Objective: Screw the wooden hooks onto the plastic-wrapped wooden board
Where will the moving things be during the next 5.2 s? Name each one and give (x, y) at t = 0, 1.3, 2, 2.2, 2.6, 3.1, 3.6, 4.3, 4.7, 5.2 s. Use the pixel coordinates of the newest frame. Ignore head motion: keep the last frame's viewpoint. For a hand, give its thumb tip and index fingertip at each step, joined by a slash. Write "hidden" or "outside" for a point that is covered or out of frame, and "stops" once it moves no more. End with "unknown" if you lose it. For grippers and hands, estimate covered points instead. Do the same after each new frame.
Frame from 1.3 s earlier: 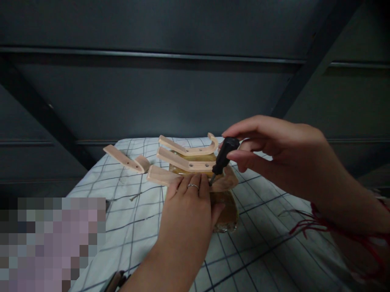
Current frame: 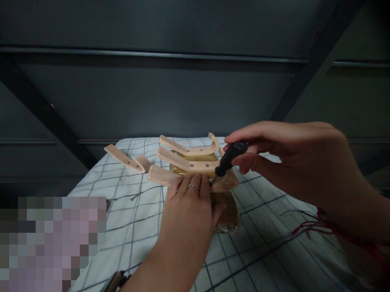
right hand: (232, 152)/(224, 147) (232, 154)/(219, 146) (223, 160)/(216, 144) (229, 159)/(218, 150) (212, 160)/(226, 154) (224, 157)/(219, 145) (211, 162)/(227, 152) (222, 156)/(218, 149) (218, 158)/(233, 162) (216, 159)/(220, 139)

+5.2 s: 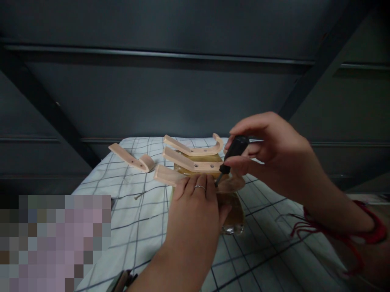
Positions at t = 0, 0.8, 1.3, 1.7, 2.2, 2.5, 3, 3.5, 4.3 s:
black-handled screwdriver: (231, 157) (237, 158) (234, 163) (234, 161) (233, 165) (233, 162) (233, 161) (237, 162) (238, 162)
right hand: (224, 161)/(229, 140) (227, 160)/(237, 148) (239, 158)/(223, 151) (233, 159)/(231, 151) (238, 169)/(224, 156) (239, 158)/(227, 153) (237, 156)/(229, 150) (249, 159)/(238, 150) (240, 159)/(238, 155)

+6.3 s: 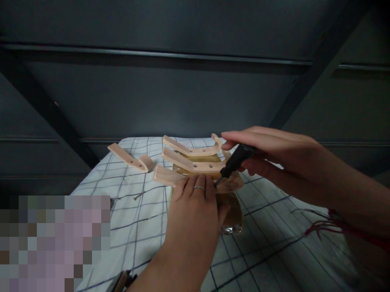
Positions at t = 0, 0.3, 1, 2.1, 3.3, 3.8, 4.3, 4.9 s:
right hand: (239, 160)/(217, 142) (226, 171)/(226, 163) (239, 159)/(222, 153) (222, 167)/(239, 163) (223, 158)/(231, 149) (227, 159)/(215, 139) (228, 162)/(225, 144) (226, 162)/(233, 148)

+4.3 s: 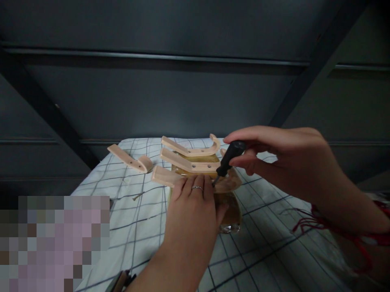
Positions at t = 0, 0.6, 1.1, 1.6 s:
right hand: (224, 161)/(222, 144) (222, 161)/(230, 148) (233, 157)/(215, 153) (227, 157)/(226, 147)

